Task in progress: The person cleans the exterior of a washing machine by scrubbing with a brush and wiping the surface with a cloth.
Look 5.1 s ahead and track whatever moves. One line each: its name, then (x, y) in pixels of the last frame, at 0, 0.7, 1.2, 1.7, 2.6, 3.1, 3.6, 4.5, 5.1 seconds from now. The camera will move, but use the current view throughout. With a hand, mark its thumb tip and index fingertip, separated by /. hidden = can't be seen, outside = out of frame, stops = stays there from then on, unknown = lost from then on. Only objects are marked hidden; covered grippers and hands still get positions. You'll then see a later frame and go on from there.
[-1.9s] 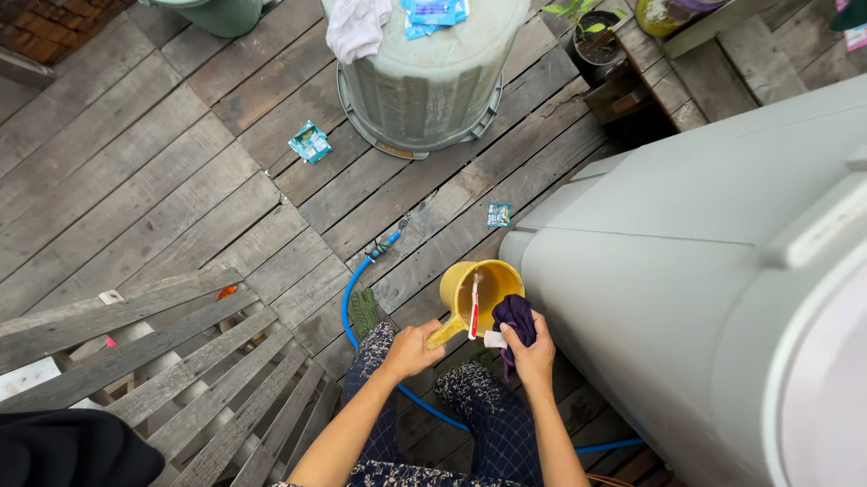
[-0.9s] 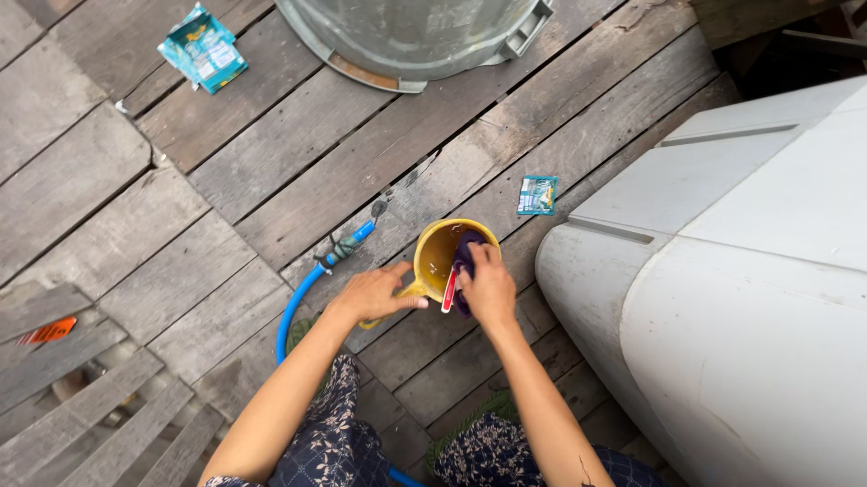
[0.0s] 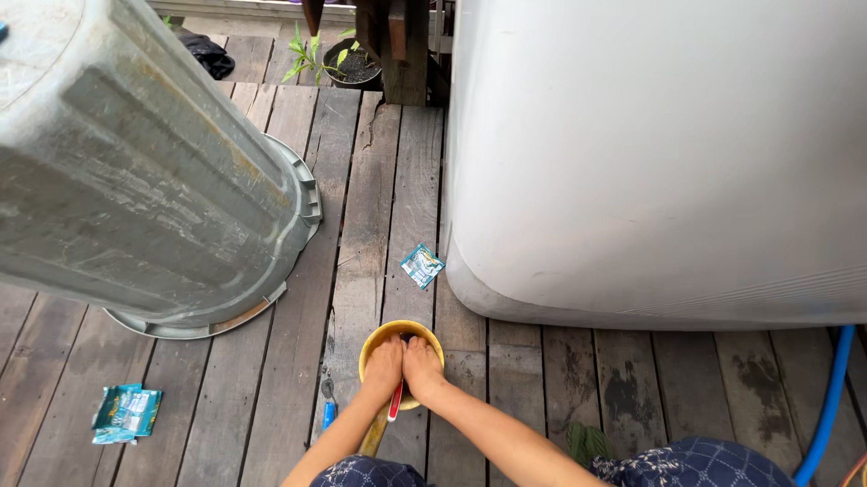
dark purple cloth: (404, 340) (395, 347) (402, 372) (418, 345) (415, 365) (415, 365) (415, 365) (408, 367) (404, 396)
blue hose with nozzle: (329, 417) (329, 417) (329, 417) (329, 417) outside (524, 473) (823, 428) outside (286, 429)
left hand: (401, 346)/(396, 345) (374, 359)/(383, 325) (402, 378)/(400, 333) (303, 410)/(300, 393) outside unknown
right hand: (410, 356)/(407, 340) (403, 366)/(396, 345) (412, 368)/(411, 353) (392, 390)/(383, 362) (452, 391)/(439, 371) (574, 425)/(563, 425) (607, 457)/(596, 457) (396, 417)/(380, 395) (393, 379)/(379, 371)

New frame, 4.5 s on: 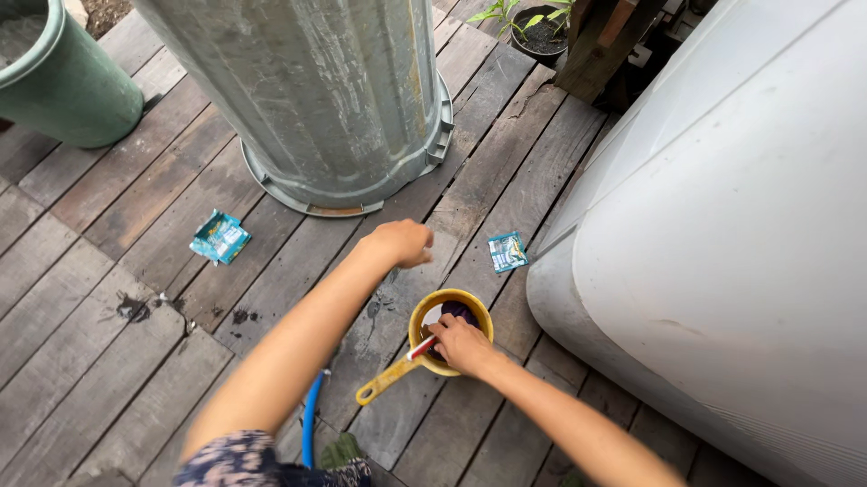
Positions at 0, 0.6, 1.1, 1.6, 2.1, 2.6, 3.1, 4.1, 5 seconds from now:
yellow plastic water dipper: (448, 333) (448, 333) (448, 333) (448, 333) (448, 333) (448, 333) (448, 333) (458, 303) (550, 469)
red and white toothbrush: (423, 346) (423, 346) (423, 346) (423, 346) (423, 346) (423, 346) (423, 346) (423, 314) (530, 468)
dark purple cloth: (458, 318) (440, 339) (432, 344) (438, 345) (442, 341) hidden hidden hidden (530, 473)
blue hose with nozzle: (313, 395) (340, 318) (352, 320) (334, 370) (408, 323) (404, 310) stops
left hand: (427, 262)/(425, 246) (348, 334)/(339, 322) (356, 340)/(344, 325) (348, 350)/(339, 334) (418, 331)/(408, 316) (479, 262)/(475, 248) (516, 281)/(520, 265) (531, 263)/(540, 245) (527, 438)/(529, 440)
right hand: (436, 353)/(430, 328) (442, 321)/(432, 309) (432, 319)/(424, 307) (436, 331)/(427, 318) (438, 336)/(426, 314) (441, 307)/(445, 284) (441, 318)/(443, 309) (443, 309)/(458, 299) (538, 479)/(534, 465)

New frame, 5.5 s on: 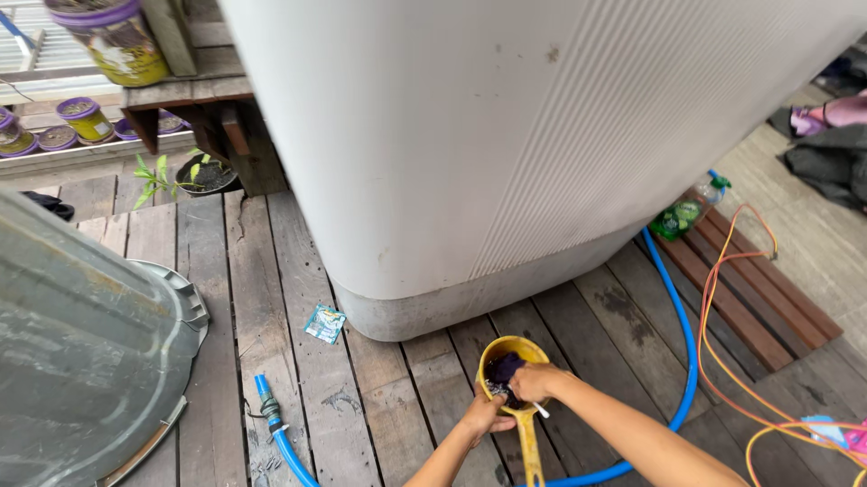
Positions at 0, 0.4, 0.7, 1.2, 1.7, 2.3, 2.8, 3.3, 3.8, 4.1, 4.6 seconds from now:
yellow plastic water dipper: (513, 375) (546, 368) (535, 362) (534, 353) (543, 365) stops
red and white toothbrush: (536, 406) (546, 398) (521, 390) (521, 381) (526, 377) (533, 371) (565, 343) (572, 335) (586, 145) (546, 197) (560, 211)
dark purple cloth: (504, 371) (540, 362) (530, 355) (533, 347) (525, 377) (541, 370) stops
blue hose with nozzle: (284, 444) (284, 444) (284, 444) (284, 444) (284, 444) (285, 435) (431, 434) (407, 364) (399, 379) (438, 371) (400, 329)
left hand: (506, 391)/(487, 374) (524, 373)/(514, 360) (512, 359)/(495, 346) (502, 376)/(495, 360) (474, 403)/(467, 383) (290, 429)/(267, 428) (429, 434)/(431, 418) (493, 414)/(489, 392) (387, 402)/(380, 385) (420, 399)/(419, 387) (413, 338)/(402, 314)
right hand: (518, 392)/(514, 396) (535, 375)/(524, 355) (533, 363)/(521, 349) (509, 361)/(519, 360) (536, 398)/(515, 397) (542, 376)/(520, 363) (560, 349)/(550, 343) (594, 338)/(581, 333) (586, 175)/(604, 140) (553, 212)/(551, 187) (557, 233)/(564, 222)

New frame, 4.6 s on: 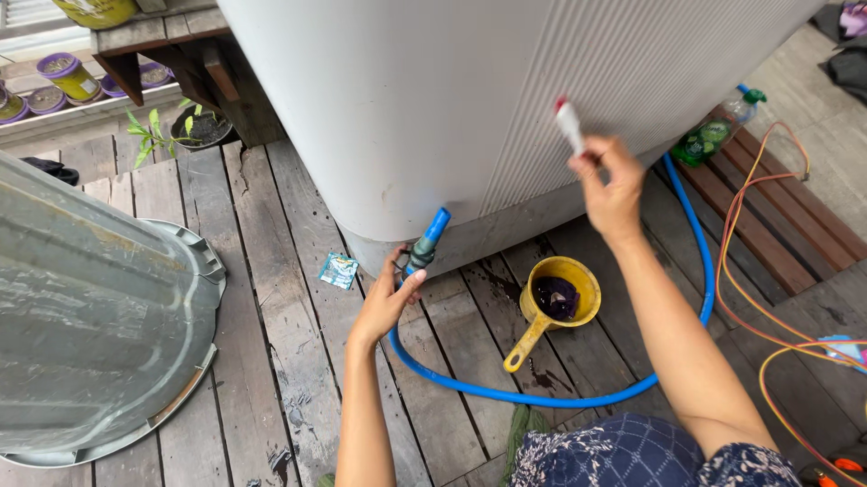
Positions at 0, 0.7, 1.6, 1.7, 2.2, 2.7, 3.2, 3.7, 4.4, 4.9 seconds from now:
yellow plastic water dipper: (558, 294) (558, 294) (558, 294) (559, 293) (540, 291) (530, 305) stops
red and white toothbrush: (574, 135) (570, 322) (596, 321) (598, 322) hidden hidden hidden (522, 320) stops
dark purple cloth: (555, 296) (554, 301) (576, 259) (571, 261) (555, 246) (542, 273) (549, 285) (575, 163) (434, 49) (408, 2)
blue hose with nozzle: (412, 271) (452, 299) (403, 308) stops
left hand: (424, 277)/(413, 255) (482, 294)/(468, 282) (540, 333)/(511, 305) (541, 337)/(526, 323) (548, 304)/(538, 282) (529, 267)/(548, 267) (533, 285)/(546, 290) (477, 261)/(486, 259) (438, 266)/(445, 257) (437, 254)/(440, 245)
right hand: (570, 161)/(579, 149) (553, 304)/(557, 292) (562, 258)/(568, 246) (558, 253)/(564, 250) (565, 230)/(564, 233) (531, 270)/(535, 262) (543, 274)/(544, 279) (581, 140)/(613, 116) (456, 100)/(429, 71) (409, 67)/(418, 19)

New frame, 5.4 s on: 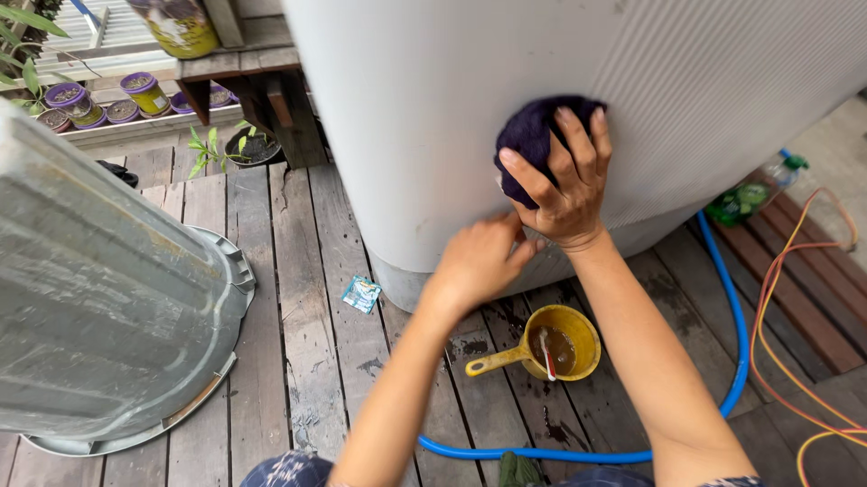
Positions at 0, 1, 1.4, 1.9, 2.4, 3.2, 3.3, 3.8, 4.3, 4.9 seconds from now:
dark purple cloth: (542, 142) (571, 170) (550, 97) (552, 117) outside outside (528, 8) (464, 1) (425, 256) (463, 119)
left hand: (540, 244)/(523, 235) (497, 266)/(489, 244) (491, 280)/(480, 235) (452, 199)/(431, 167) (414, 229)/(385, 202) (421, 226)/(387, 196) (419, 227)/(386, 198) (382, 230)/(367, 206) (362, 236)/(351, 215) (386, 231)/(376, 210)
right hand: (500, 171)/(504, 156) (531, 203)/(544, 199) (516, 124)/(528, 95) (516, 131)/(543, 98) (589, 22)/outside outside (491, 79)/(516, 21) (449, 59)/(443, 17) (414, 273)/(398, 266) (436, 168)/(437, 135)

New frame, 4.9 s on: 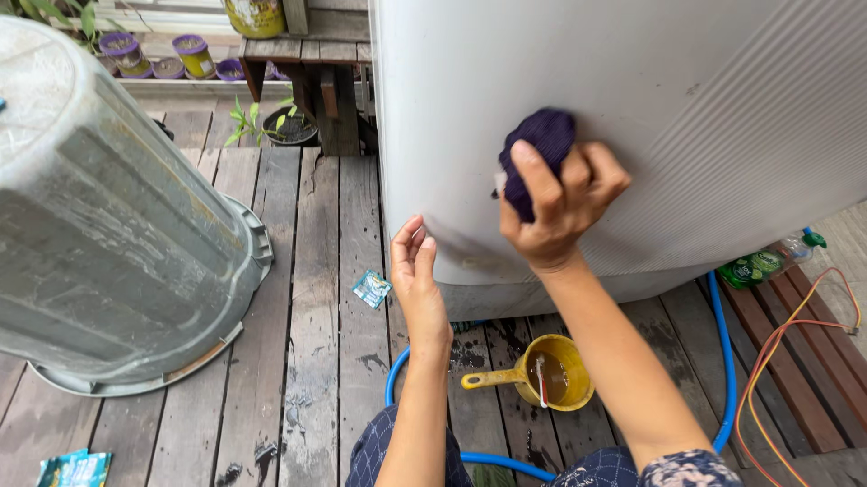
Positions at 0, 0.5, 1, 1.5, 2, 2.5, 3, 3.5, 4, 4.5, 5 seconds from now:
dark purple cloth: (535, 156) (472, 240) (622, 174) (612, 179) (560, 344) (540, 343) (516, 342) (557, 346) stops
blue hose with nozzle: (400, 364) (400, 364) (400, 364) (400, 364) (400, 364) (400, 364) (400, 364) (400, 364) (400, 364) (400, 364) (481, 321)
left hand: (427, 242)/(418, 219) (421, 243)/(409, 218) (443, 246)/(434, 220) (454, 247)/(444, 222) (466, 194)/(423, 153) (476, 225)/(416, 169) (469, 184)/(398, 90) (476, 197)/(409, 111) (471, 182)/(396, 101) (491, 189)/(431, 96) (486, 187)/(431, 100)
right hand: (498, 196)/(510, 166) (460, 259)/(451, 236) (585, 184)/(622, 164) (574, 192)/(605, 176) (551, 350)/(557, 338) (470, 297)/(470, 288) (505, 356)/(501, 334) (543, 392)/(539, 363) (546, 419)/(577, 383) (445, 450)/(445, 444) (523, 455)/(532, 449)

